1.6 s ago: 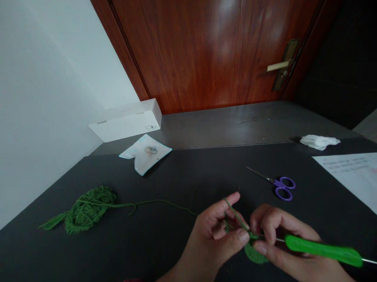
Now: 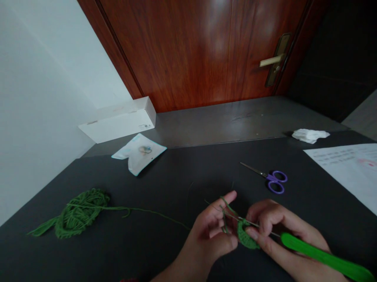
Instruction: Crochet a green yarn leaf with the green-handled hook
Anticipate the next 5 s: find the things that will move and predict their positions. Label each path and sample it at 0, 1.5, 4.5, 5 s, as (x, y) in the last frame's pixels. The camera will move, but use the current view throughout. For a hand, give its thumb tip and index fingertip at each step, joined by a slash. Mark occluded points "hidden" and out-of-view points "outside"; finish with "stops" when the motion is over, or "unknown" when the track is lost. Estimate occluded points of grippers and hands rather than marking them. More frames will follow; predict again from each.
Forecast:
green-handled crochet hook: (321, 255) (292, 261) hidden hidden
green crocheted leaf: (247, 236) (247, 244) (234, 228) (231, 223)
left hand: (244, 242)/(235, 195) (253, 256)/(214, 188) (234, 228)/(212, 182) (227, 226)/(216, 189)
right hand: (250, 230)/(264, 240) (255, 264)/(263, 267) unknown

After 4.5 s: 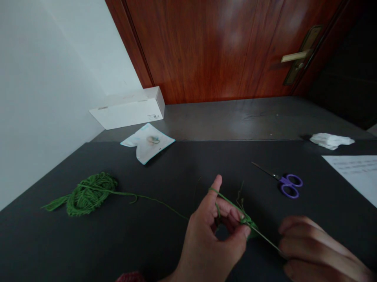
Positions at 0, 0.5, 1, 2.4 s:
green crocheted leaf: (249, 226) (245, 220) (245, 222) (263, 237)
left hand: (249, 226)/(225, 178) (241, 223)/(230, 185) (241, 219)/(221, 181) (251, 221)/(242, 191)

